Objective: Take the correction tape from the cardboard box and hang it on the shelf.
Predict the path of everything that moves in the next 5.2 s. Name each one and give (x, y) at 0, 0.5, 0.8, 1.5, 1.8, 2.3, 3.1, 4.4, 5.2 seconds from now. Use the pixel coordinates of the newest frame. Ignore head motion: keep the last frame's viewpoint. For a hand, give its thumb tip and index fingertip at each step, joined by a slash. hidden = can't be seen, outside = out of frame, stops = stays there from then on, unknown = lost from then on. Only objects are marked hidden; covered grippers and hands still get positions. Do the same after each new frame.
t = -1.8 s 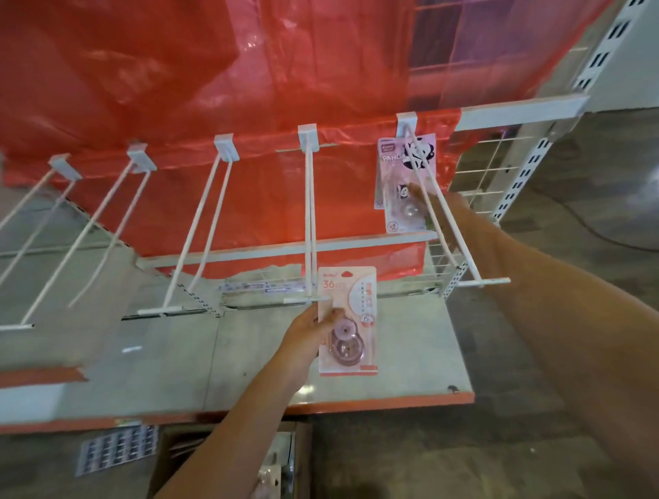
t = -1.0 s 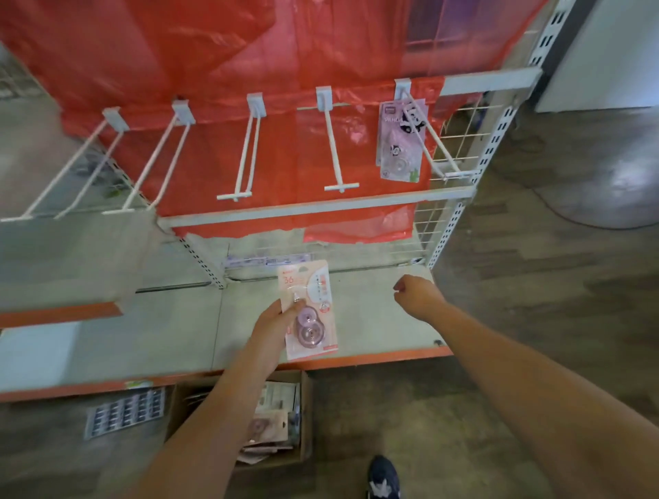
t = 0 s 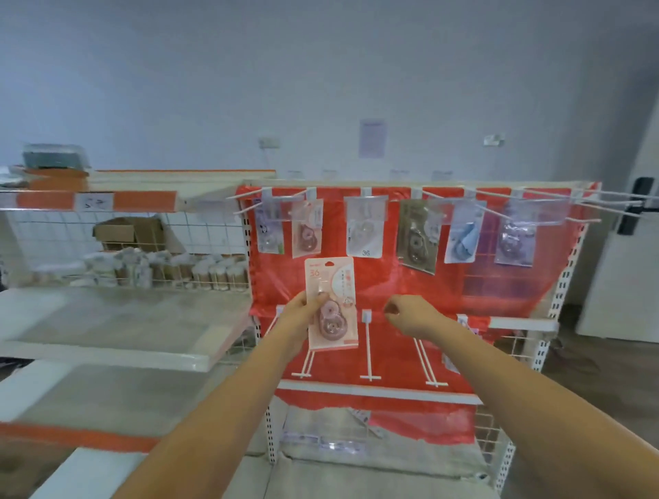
peach correction tape pack: (332, 303) (300, 248) (295, 247) (299, 244) (306, 235) (308, 225) stops
left hand: (328, 296)/(329, 293) (297, 243)/(298, 240) (291, 246)/(293, 244) (295, 235)/(297, 241) (304, 230)/(305, 233) (309, 242)/(306, 255) (273, 339)/(266, 345) outside outside
right hand: (387, 312)/(386, 310) (354, 295)/(350, 294) (335, 292)/(333, 291) (325, 292)/(324, 292) (335, 297)/(336, 299) (327, 288)/(327, 292) (323, 341)/(328, 332) outside outside

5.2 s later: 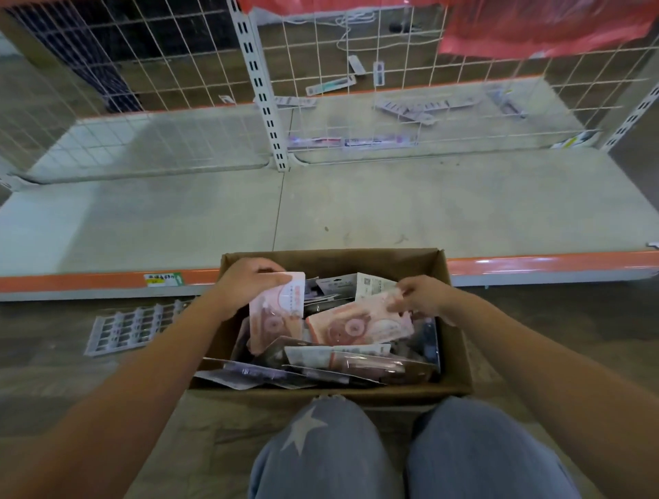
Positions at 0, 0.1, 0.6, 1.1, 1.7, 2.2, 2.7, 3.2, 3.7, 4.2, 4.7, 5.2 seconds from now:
peach correction tape pack: (359, 322) (362, 306) (344, 297) (340, 292) outside hidden hidden hidden hidden hidden hidden hidden
peach correction tape pack: (277, 312) (279, 311) (277, 322) (283, 323) (305, 179) hidden hidden hidden hidden hidden hidden hidden
left hand: (289, 275)/(291, 275) (293, 277)/(296, 272) (277, 303)/(276, 294) (288, 332)/(297, 307) (302, 157)/(308, 175) unknown
right hand: (386, 307)/(387, 300) (381, 283)/(381, 283) (365, 288)/(363, 276) (334, 303)/(338, 294) (418, 181)/(410, 191) unknown

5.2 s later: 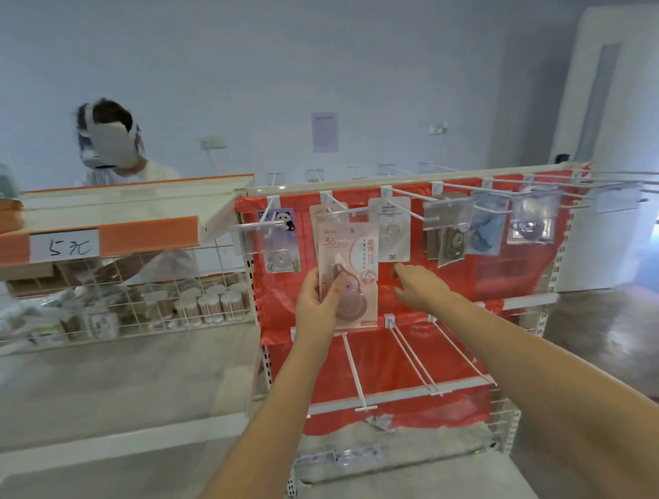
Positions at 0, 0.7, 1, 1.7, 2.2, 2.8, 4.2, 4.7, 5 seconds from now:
peach correction tape pack: (348, 276) (343, 260) (335, 243) stops
left hand: (345, 274)/(341, 265) (339, 258)/(339, 266) (330, 247)/(325, 252) (311, 305)/(305, 311) (305, 427)/(296, 423) outside outside outside outside
right hand: (396, 285)/(396, 275) (405, 303)/(400, 293) (408, 311)/(405, 305) (389, 308)/(389, 301) (372, 415)/(369, 392) outside outside outside outside

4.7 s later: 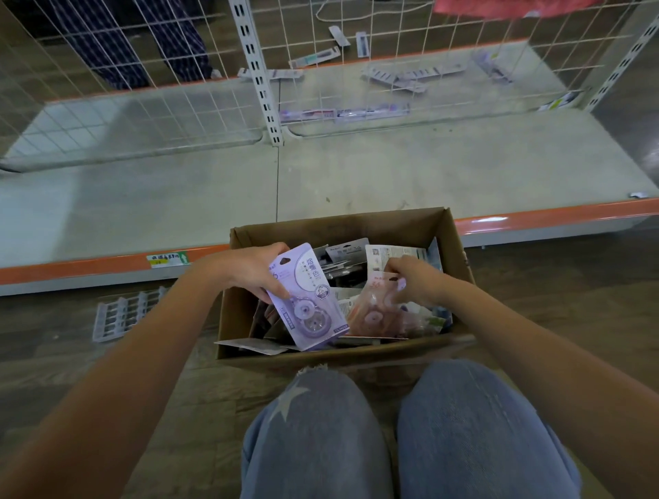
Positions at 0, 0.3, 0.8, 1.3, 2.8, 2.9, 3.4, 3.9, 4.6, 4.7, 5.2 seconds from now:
purple correction tape pack: (307, 296) (303, 276) (317, 284) (327, 289) hidden hidden hidden hidden hidden hidden hidden
peach correction tape pack: (378, 306) (370, 283) (376, 290) (386, 296) hidden hidden hidden hidden hidden hidden hidden
left hand: (292, 298)/(295, 269) (293, 265)/(292, 249) (308, 261)/(307, 253) (330, 276)/(322, 265) unknown
right hand: (386, 299)/(380, 276) (375, 266)/(375, 257) (384, 264)/(380, 262) (381, 263)/(379, 266) unknown

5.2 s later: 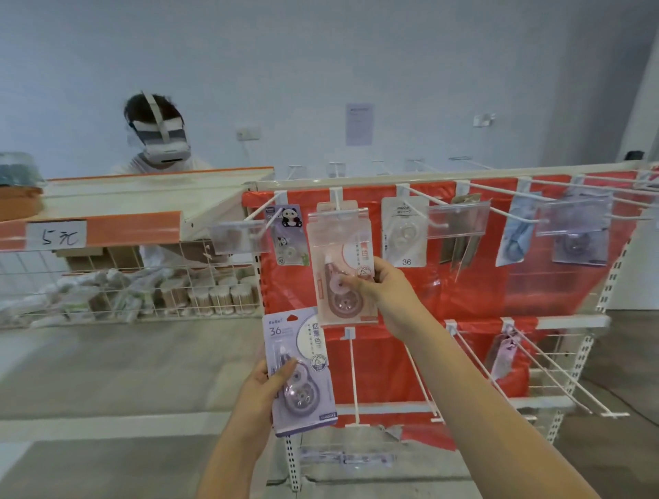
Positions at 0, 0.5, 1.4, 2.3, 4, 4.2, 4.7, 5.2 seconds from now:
purple correction tape pack: (300, 370) (286, 379) (353, 350) outside (574, 222) (570, 223) (563, 225) (563, 225)
peach correction tape pack: (343, 270) (342, 251) (339, 243) stops
left hand: (300, 366)/(304, 356) (284, 375)/(289, 362) (356, 346)/(358, 338) outside (573, 220)/(559, 228) (575, 221)/(549, 237) (567, 299)/(542, 300) (527, 324)/(505, 323)
right hand: (340, 282)/(341, 264) (342, 252)/(350, 269) (426, 330)/(428, 329) outside (631, 291)/(618, 295) (629, 296)/(618, 297) (622, 293)/(609, 295) (578, 312)/(566, 311)

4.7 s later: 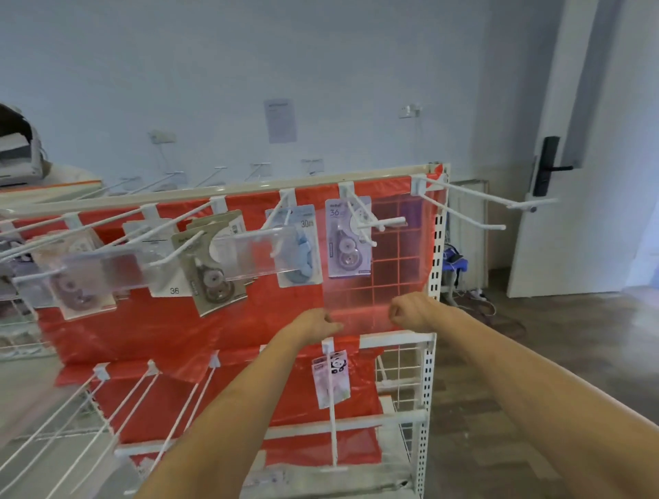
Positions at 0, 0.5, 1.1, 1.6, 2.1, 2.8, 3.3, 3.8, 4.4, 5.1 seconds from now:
left hand: (343, 324)/(331, 325) (244, 369)/(238, 366) outside outside outside outside outside outside outside outside
right hand: (395, 316)/(392, 316) (289, 355)/(294, 350) outside outside outside outside outside outside outside outside

